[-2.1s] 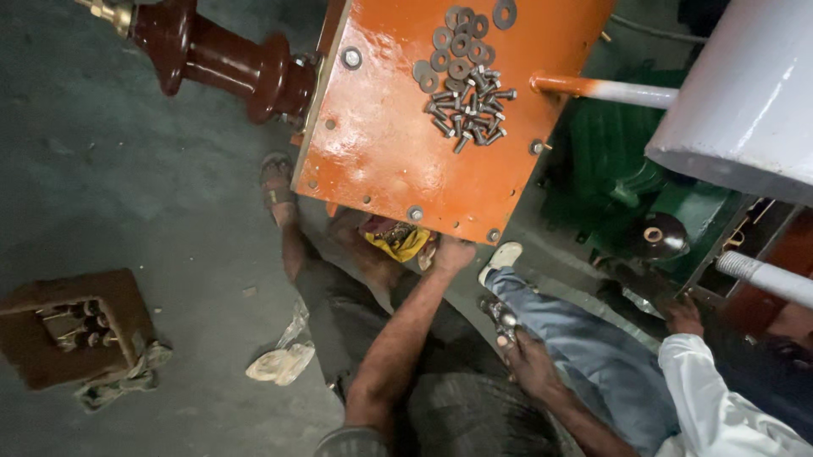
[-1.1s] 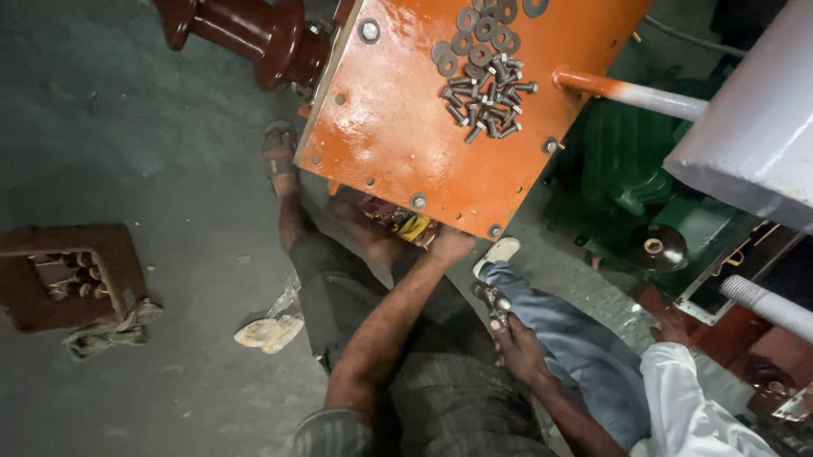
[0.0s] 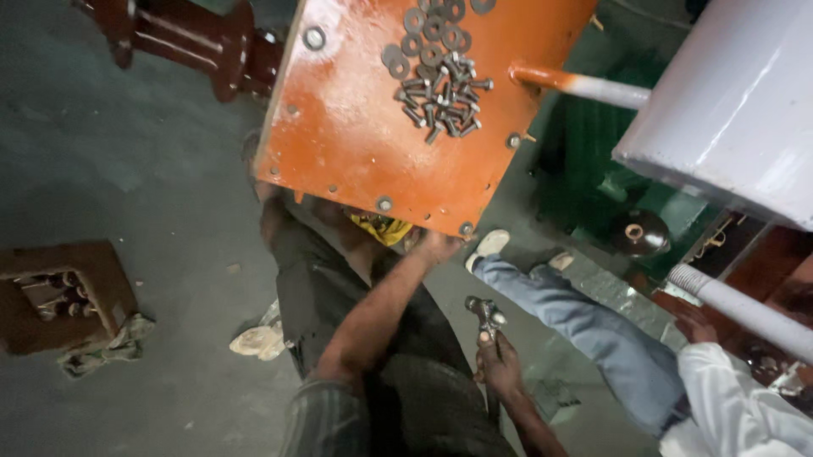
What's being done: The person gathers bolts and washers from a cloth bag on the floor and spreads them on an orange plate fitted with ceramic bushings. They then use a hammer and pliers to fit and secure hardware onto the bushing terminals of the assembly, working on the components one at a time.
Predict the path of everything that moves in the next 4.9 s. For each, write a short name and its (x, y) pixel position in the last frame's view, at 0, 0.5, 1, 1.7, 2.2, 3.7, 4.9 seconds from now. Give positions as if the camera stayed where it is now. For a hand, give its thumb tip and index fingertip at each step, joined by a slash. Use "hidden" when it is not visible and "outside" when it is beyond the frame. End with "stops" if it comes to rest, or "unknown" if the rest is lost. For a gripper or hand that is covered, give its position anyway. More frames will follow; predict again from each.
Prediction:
ball-peen hammer: (489, 338) (487, 323) (482, 318) (457, 282) (430, 277) (388, 154) (366, 268)
flat steel washer: (393, 57) (393, 57) (393, 57) (393, 57) hidden hidden (354, 229)
left hand: (443, 194)/(463, 202) (443, 193)/(465, 195) (422, 213)/(442, 221) (248, 282)/(234, 255) (392, 64)/(403, 41) (224, 89)/(228, 92) (346, 221)/(353, 220)
right hand: (484, 334)/(479, 343) (481, 321)/(477, 329) (476, 311)/(473, 323) (438, 286)/(453, 272) (411, 264)/(429, 251) (405, 127)/(434, 132) (358, 251)/(381, 247)

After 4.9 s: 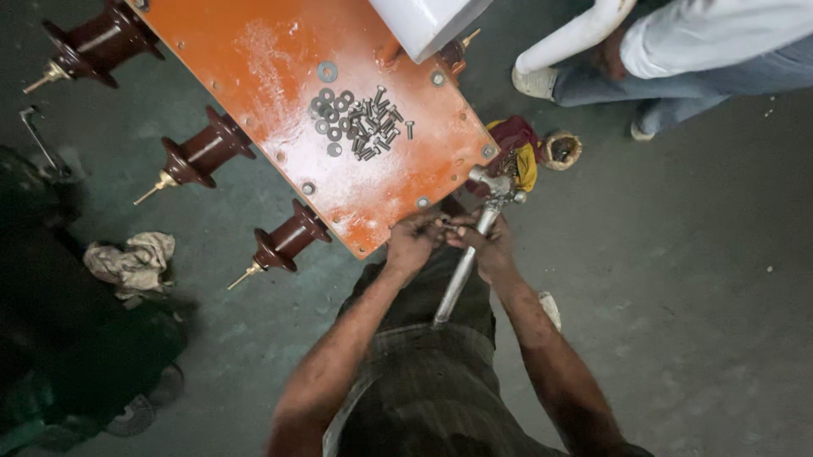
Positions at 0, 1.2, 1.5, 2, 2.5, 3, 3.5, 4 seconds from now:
ball-peen hammer: (479, 232) (484, 209) (485, 201) (485, 200) (488, 199) (495, 195) stops
steel hex bolt: (447, 225) (456, 204) (455, 201) (458, 191) stops
left hand: (439, 223)/(444, 217) (451, 207)/(455, 196) (450, 200)/(455, 192) (452, 200)/(449, 175) (458, 200)/(462, 183) (457, 192)/(465, 193) (464, 185)/(470, 185) (460, 200)/(465, 182)
right hand: (462, 230)/(474, 212) (464, 205)/(476, 194) (463, 197)/(479, 185) (464, 194)/(478, 182) (469, 196)/(482, 183) (465, 192)/(490, 179) (471, 192)/(487, 182) (467, 192)/(483, 183)

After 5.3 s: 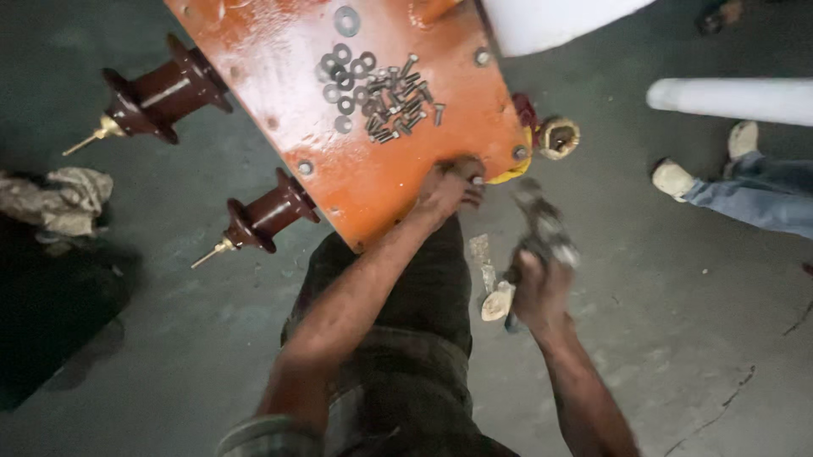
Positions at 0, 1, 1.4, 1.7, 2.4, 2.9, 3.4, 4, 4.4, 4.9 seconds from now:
ball-peen hammer: (535, 254) (509, 244) (502, 237) (511, 237) (502, 231) (515, 236) (490, 253) (402, 133) (414, 136) (459, 250)
steel hex bolt: hidden hidden hidden hidden hidden hidden hidden hidden (396, 141) (431, 238)
left hand: (476, 153)/(489, 167) (469, 163)/(488, 176) (472, 158)/(490, 171) (477, 156)/(493, 178) (409, 194)/(417, 178) (382, 230)/(380, 216) (345, 114)/(340, 87) (345, 127)/(338, 122) (341, 165)/(336, 152) (354, 115)/(360, 93)
right hand: (522, 250)/(523, 258) (497, 232)/(508, 228) (490, 234)/(499, 236) (499, 222)/(509, 217) (498, 218)/(502, 222) (504, 224)/(510, 224) (464, 248)/(481, 247) (394, 138)/(406, 108) (400, 143)/(413, 121) (436, 247)/(447, 235)

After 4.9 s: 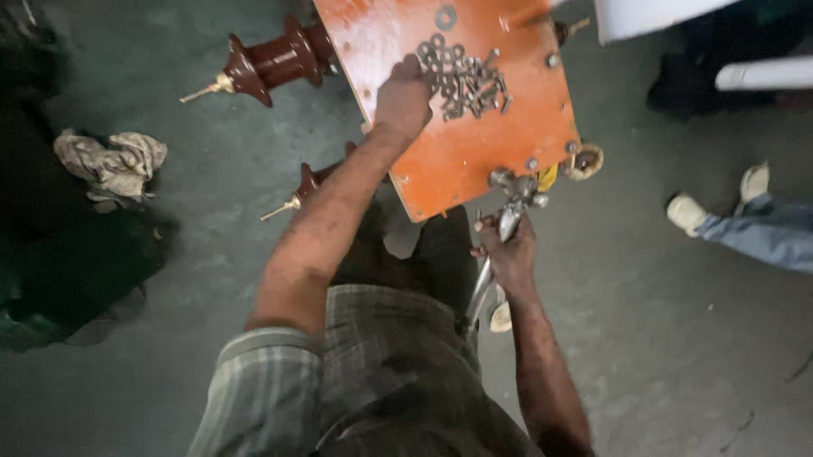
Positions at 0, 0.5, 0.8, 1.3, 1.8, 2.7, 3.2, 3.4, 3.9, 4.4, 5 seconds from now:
ball-peen hammer: (504, 231) (485, 243) (478, 244) (475, 245) (476, 237) (480, 277) (469, 273) (473, 269) (479, 264) (492, 256) (497, 269)
steel hex bolt: (479, 218) (459, 232) (451, 232) (448, 240) (450, 229) (439, 206) (447, 206) (448, 206) (455, 205) (457, 204) (449, 198)
flat steel washer: hidden (443, 204) (442, 229) (443, 238) hidden hidden hidden hidden hidden hidden hidden
left hand: (424, 102)/(434, 82) (447, 199)/(443, 199) (443, 228)/(448, 220) (443, 238)/(449, 229) (446, 230)/(455, 219) (435, 209)/(442, 202) (442, 209)/(444, 192) (445, 210)/(452, 199) (438, 184)/(457, 200) (441, 181)/(464, 193) (419, 208)/(413, 188)
right hand: (483, 227)/(494, 217) (462, 240)/(479, 228) (456, 239)/(472, 230) (454, 241)/(470, 230) (456, 230)/(472, 222) (466, 269)/(476, 266) (458, 264)/(464, 263) (462, 259)/(466, 258) (467, 253)/(476, 252) (478, 247)/(480, 263) (478, 270)/(492, 269)

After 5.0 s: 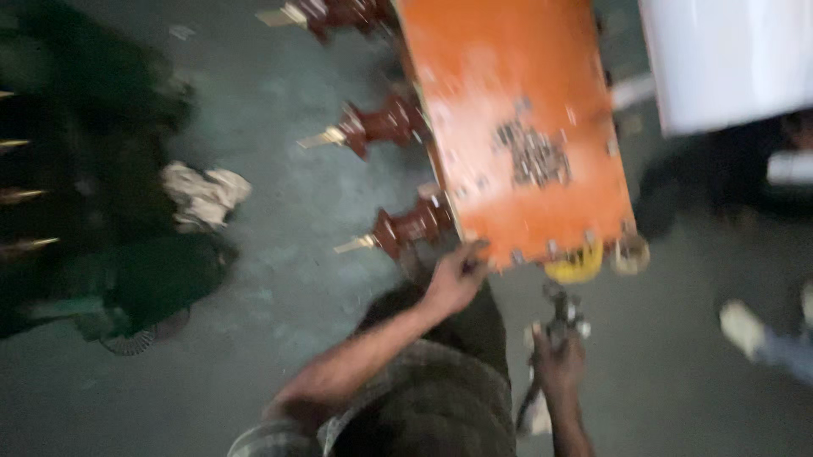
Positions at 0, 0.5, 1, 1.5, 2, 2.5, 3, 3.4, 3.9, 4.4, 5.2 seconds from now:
ball-peen hammer: (555, 336) (499, 238) (377, 161) (287, 13) outside outside outside outside outside outside hidden
left hand: (488, 264)/(483, 245) (328, 223)/(322, 210) (113, 99)/(94, 90) outside outside outside outside outside outside outside outside
right hand: (536, 334)/(549, 336) (453, 198)/(465, 197) (324, 154)/(340, 153) (264, 18)/(287, 13) outside outside outside outside outside outside outside

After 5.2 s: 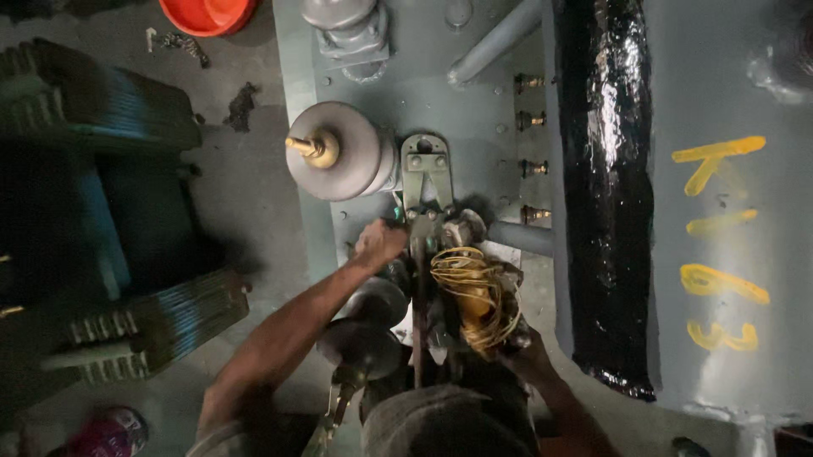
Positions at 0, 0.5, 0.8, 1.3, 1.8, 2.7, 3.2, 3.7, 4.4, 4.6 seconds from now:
ball-peen hammer: hidden hidden hidden (521, 346) (488, 436) outside outside outside outside outside
green-handled pliers: (399, 211) (399, 211) (384, 229) (334, 292) outside outside outside outside outside outside
yellow power tool wrapped in cord: (476, 286) (468, 288) (466, 290) (474, 308) (475, 438) hidden hidden hidden hidden hidden
left hand: (402, 233)/(394, 236) (388, 231)/(384, 228) (392, 237)/(379, 228) (318, 281)/(311, 298) outside/(356, 455) outside outside outside outside outside
right hand: (486, 353)/(496, 321) (485, 348)/(495, 307) (478, 349)/(484, 321) (489, 332)/(501, 308) (473, 433)/(491, 434) outside outside outside outside outside

